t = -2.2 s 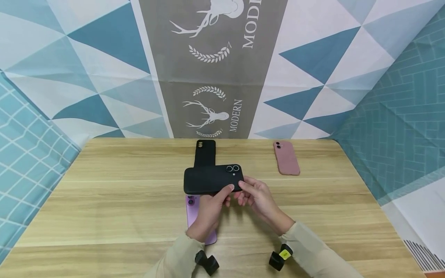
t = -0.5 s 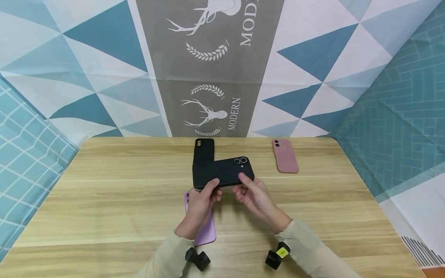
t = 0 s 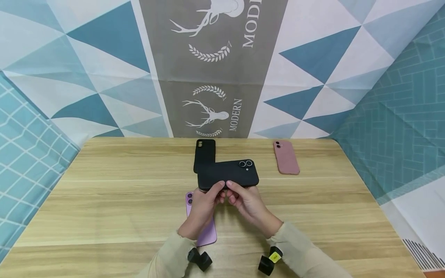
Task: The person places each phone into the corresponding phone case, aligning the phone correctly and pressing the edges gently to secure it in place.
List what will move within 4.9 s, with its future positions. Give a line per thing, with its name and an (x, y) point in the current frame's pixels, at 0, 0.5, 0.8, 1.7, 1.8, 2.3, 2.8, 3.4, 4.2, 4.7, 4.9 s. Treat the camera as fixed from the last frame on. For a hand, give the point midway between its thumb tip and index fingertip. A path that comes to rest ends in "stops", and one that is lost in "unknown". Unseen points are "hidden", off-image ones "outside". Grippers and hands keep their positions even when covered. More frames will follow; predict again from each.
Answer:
phone with silver camera rings in black case: (228, 175) (232, 171) (236, 171) (241, 171) (241, 171) (241, 172) (241, 173) (237, 179) (230, 182) stops
right hand: (224, 186) (230, 179) (233, 180) (228, 182) (228, 182) (224, 185) (227, 187) (238, 198) (233, 195) (237, 184) (238, 184)

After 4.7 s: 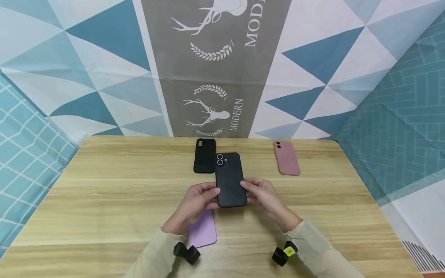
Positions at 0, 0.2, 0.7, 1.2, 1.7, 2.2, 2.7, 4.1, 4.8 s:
phone with silver camera rings in black case: (230, 179) (231, 180) (238, 176) (254, 169) (261, 161) (263, 157) (262, 158) (257, 158) (257, 159)
left hand: (217, 190) (218, 189) (216, 182) (197, 159) (199, 156) (197, 157) (198, 157) (195, 159) (189, 159)
right hand: (237, 184) (238, 184) (245, 179) (260, 172) (267, 164) (268, 160) (268, 160) (262, 160) (262, 163)

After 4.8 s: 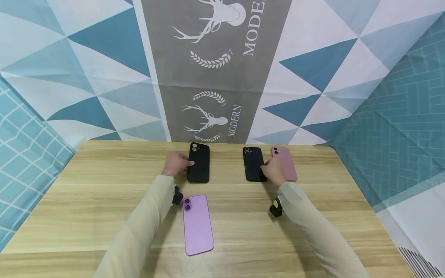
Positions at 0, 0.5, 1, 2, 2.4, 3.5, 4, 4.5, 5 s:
black phone case: (199, 162) (194, 160) (186, 161) (186, 165) (187, 166) (182, 166) (180, 165) (178, 168) (185, 171)
purple phone: (198, 225) (198, 225) (198, 225) (198, 225) (199, 223) (200, 221) (202, 219) (210, 210) (213, 205)
left hand: (187, 163) (180, 161) (172, 162) (172, 165) (173, 166) (167, 167) (165, 167) (162, 168) (170, 173)
right hand: (259, 168) (256, 163) (233, 179) (196, 205) (195, 207) (202, 202) (205, 198) (214, 190) (219, 185)

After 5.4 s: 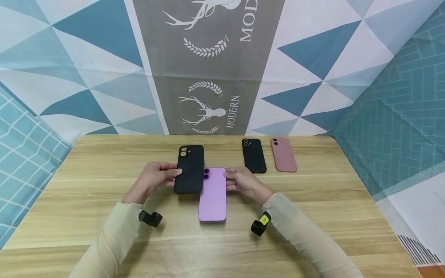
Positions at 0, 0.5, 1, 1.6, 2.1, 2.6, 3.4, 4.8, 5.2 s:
black phone case: (189, 169) (195, 174) (199, 179) (202, 185) (206, 186) (208, 187) (209, 186) (219, 206) (219, 205)
purple phone: (213, 194) (213, 190) (213, 189) (212, 188) (211, 188) (210, 188) (209, 187) (219, 206) (219, 205)
left hand: (174, 171) (181, 176) (185, 180) (188, 184) (192, 187) (195, 188) (197, 189) (203, 185) (202, 186)
right hand: (219, 174) (219, 170) (218, 170) (219, 169) (218, 169) (219, 169) (216, 169) (208, 181) (206, 177)

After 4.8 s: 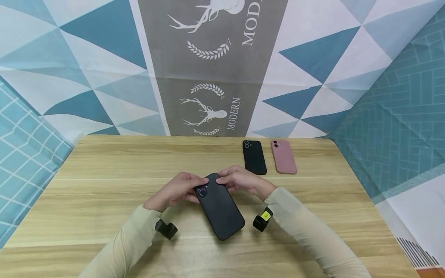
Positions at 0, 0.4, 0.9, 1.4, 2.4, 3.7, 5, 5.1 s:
black phone case: (220, 206) (219, 205) (217, 191) (212, 178) (206, 164) (210, 165) stops
purple phone: (220, 206) (219, 205) (217, 191) (212, 178) (206, 164) (210, 165) stops
left hand: (205, 186) (204, 187) (197, 178) (187, 170) (180, 165) (184, 166) (204, 173) (203, 173)
right hand: (209, 181) (207, 177) (213, 173) (218, 172) (219, 177) (221, 171) stops

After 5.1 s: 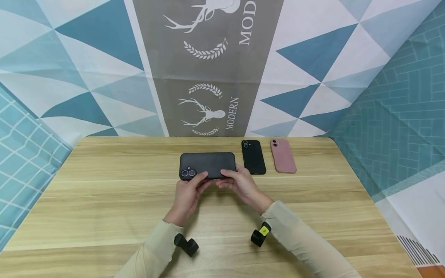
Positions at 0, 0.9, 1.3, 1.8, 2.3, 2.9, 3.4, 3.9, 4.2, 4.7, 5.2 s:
black phone case: (208, 166) (206, 164) (203, 166) (208, 171) (216, 181) (218, 186) (217, 175) (217, 165) (215, 163) (213, 162) (211, 159)
purple phone: (208, 166) (206, 164) (203, 166) (208, 171) (216, 181) (218, 186) (217, 175) (217, 166) (215, 163) (213, 162) (211, 160)
left hand: (201, 173) (203, 174) (198, 172) (198, 176) (205, 185) (210, 187) (202, 180) (200, 179) (196, 174) (191, 172) (191, 165)
right hand: (218, 170) (221, 168) (221, 170) (222, 166) (222, 164) (225, 163) (234, 160) (237, 160) (236, 162) (234, 162) (231, 164)

